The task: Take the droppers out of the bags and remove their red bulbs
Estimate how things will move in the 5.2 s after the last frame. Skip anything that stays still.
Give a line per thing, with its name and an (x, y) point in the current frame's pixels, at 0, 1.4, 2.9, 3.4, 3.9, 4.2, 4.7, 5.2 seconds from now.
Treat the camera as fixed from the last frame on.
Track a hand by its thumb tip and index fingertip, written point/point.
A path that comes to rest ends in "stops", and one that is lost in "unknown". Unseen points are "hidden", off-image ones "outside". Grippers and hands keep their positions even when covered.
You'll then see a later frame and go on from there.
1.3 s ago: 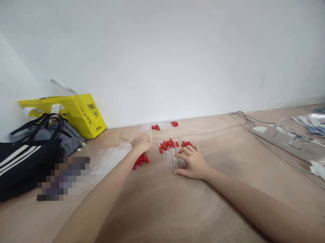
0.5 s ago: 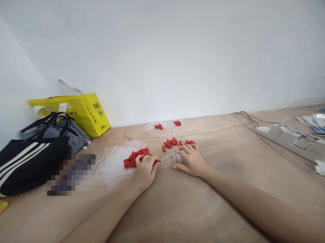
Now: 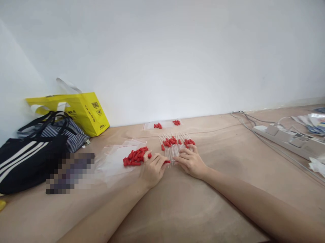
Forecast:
red dropper bulb: (167, 162) (170, 167) (148, 145) (151, 143) hidden hidden hidden hidden
red dropper bulb: hidden (162, 148) (162, 148) (162, 148) (163, 149) (161, 151) (158, 155) (164, 160)
clear glass dropper tube: hidden (160, 140) (160, 140) (160, 140) (162, 142) (164, 143) (166, 146) (173, 156)
left hand: (168, 162)/(169, 162) (167, 167)/(172, 168) (146, 148)/(145, 145) (148, 144)/(149, 145) (164, 147)/(159, 149) (158, 145)/(157, 149) (156, 158)/(155, 159) (162, 163)/(163, 163)
right hand: (176, 162)/(174, 160) (180, 164)/(176, 166) (183, 151)/(181, 151) (185, 151)/(182, 150) (184, 152)/(182, 151) (183, 168)/(181, 149) (182, 161)/(181, 145) (179, 159)/(178, 149)

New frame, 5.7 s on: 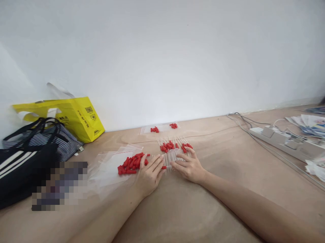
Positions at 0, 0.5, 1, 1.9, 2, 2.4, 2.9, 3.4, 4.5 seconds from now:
red dropper bulb: (164, 167) (164, 169) (164, 170) (125, 153) (126, 153) (124, 158) hidden hidden hidden
clear glass dropper tube: (170, 167) (170, 168) (169, 169) (157, 160) (156, 163) (157, 166) hidden hidden hidden
red dropper bulb: hidden hidden hidden hidden hidden hidden (162, 149) (166, 149) (164, 172)
left hand: (163, 169)/(167, 163) (163, 168)/(167, 168) (157, 169)/(166, 170) (124, 155)/(121, 154) (125, 155)/(122, 154) (122, 159)/(119, 160) (146, 152)/(145, 154) (165, 145)/(161, 149) (164, 173)/(167, 166)
right hand: (176, 165)/(170, 165) (174, 166)/(168, 167) (177, 166)/(171, 168) (162, 166)/(159, 167) (159, 167)/(158, 169) (168, 171)/(168, 172) (182, 166)/(180, 168) (181, 165)/(179, 167) (174, 169)/(169, 171)

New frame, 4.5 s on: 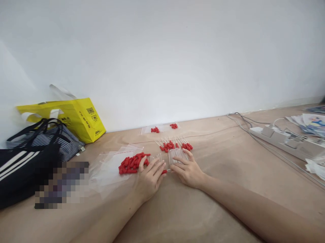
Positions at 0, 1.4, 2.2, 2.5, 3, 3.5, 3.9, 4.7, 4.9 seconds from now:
red dropper bulb: (165, 171) (134, 155) hidden hidden hidden hidden hidden hidden hidden
clear glass dropper tube: (170, 170) (180, 151) hidden hidden hidden hidden hidden hidden hidden
red dropper bulb: hidden hidden (162, 149) (162, 149) (165, 145) (155, 153) (161, 173) (167, 170) (167, 172)
clear glass dropper tube: hidden hidden hidden hidden hidden (161, 147) (168, 171) (171, 170) (172, 172)
left hand: (165, 172)/(168, 165) (134, 158)/(137, 151) (120, 154)/(120, 156) (158, 153)/(159, 151) (165, 148)/(163, 149) (155, 152)/(156, 151) (161, 174)/(162, 173) (168, 169)/(170, 167) (168, 171)/(168, 172)
right hand: (175, 168)/(170, 170) (185, 159)/(179, 151) (168, 162)/(171, 166) (186, 165)/(187, 169) (185, 163)/(186, 168) (186, 163)/(183, 163) (171, 171)/(168, 168) (174, 168)/(169, 167) (175, 170)/(172, 169)

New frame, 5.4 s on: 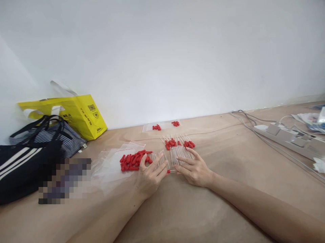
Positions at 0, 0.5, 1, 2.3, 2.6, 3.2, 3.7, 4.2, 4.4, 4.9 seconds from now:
red dropper bulb: (168, 171) (138, 149) (122, 157) hidden hidden hidden hidden hidden hidden hidden
clear glass dropper tube: (173, 171) (172, 153) (165, 159) hidden hidden hidden hidden hidden hidden hidden
red dropper bulb: hidden hidden hidden (166, 143) (165, 146) (162, 155) (159, 166) (164, 165) (166, 168) (165, 169)
clear glass dropper tube: hidden hidden hidden hidden hidden (158, 139) (169, 164) (169, 164) (171, 167) (171, 169)
left hand: (164, 169)/(166, 170) (138, 152)/(140, 146) (121, 155)/(120, 159) (167, 148)/(165, 146) (160, 146)/(158, 144) (157, 143)/(153, 141) (156, 166)/(157, 165) (164, 165)/(168, 161) (163, 166)/(168, 166) (158, 167)/(164, 169)
right hand: (180, 170)/(177, 168) (177, 158)/(171, 155) (167, 160)/(166, 162) (189, 163)/(185, 163) (188, 163)/(185, 164) (189, 163)/(185, 164) (173, 164)/(169, 158) (174, 164)/(169, 162) (174, 165)/(171, 166) (179, 165)/(176, 167)

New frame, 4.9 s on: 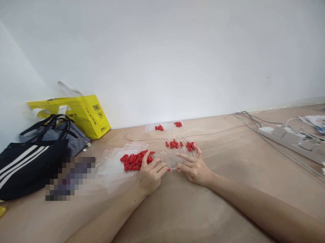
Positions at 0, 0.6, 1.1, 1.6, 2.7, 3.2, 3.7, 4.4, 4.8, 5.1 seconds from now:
red dropper bulb: (168, 169) (136, 146) hidden hidden hidden hidden hidden hidden hidden hidden
clear glass dropper tube: (174, 169) (177, 154) (169, 159) hidden hidden hidden hidden hidden hidden hidden
red dropper bulb: (167, 144) (167, 144) (167, 144) hidden (160, 169) (168, 169) (169, 172) (167, 172) (168, 173) (162, 171)
clear glass dropper tube: (166, 138) (166, 138) (166, 138) hidden (172, 163) (174, 168) (174, 171) (173, 172) (173, 172) (177, 168)
left hand: (161, 167)/(167, 170) (137, 147)/(135, 147) (140, 145)/(138, 150) (170, 142)/(165, 146) (159, 171)/(158, 171) (167, 169)/(169, 166) (168, 170)/(170, 170) (161, 169)/(165, 171) (160, 171)/(168, 168) (153, 169)/(162, 167)
right hand: (182, 166)/(179, 168) (181, 157)/(176, 155) (170, 158)/(171, 159) (193, 161)/(195, 167) (180, 161)/(180, 154) (179, 166)/(176, 166) (178, 168)/(175, 170) (178, 169)/(176, 172) (178, 170)/(176, 172) (185, 167)/(181, 169)

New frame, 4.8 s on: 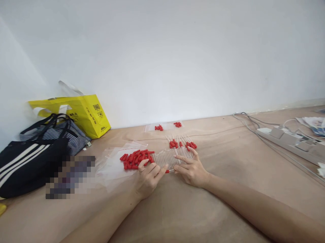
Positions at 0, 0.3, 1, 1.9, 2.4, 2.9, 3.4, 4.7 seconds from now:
red dropper bulb: (167, 171) (162, 169) (139, 145) (140, 148) stops
clear glass dropper tube: (172, 171) (176, 167) (171, 153) hidden hidden hidden hidden hidden
red dropper bulb: hidden hidden (181, 144) (181, 144) (181, 144) (181, 148) (182, 154) (171, 169)
clear glass dropper tube: hidden hidden (179, 138) (179, 138) (179, 138) (184, 143) (190, 149) (176, 169)
left hand: (159, 170)/(167, 167) (152, 168)/(161, 166) (139, 147)/(137, 141) (168, 174)/(175, 163) (174, 174)/(176, 157) (169, 170)/(173, 165) (170, 168)/(174, 163) (167, 169)/(172, 169)
right hand: (177, 169)/(175, 172) (184, 166)/(180, 168) (176, 158)/(171, 158) (190, 162)/(190, 154) (186, 143)/(186, 144) unknown

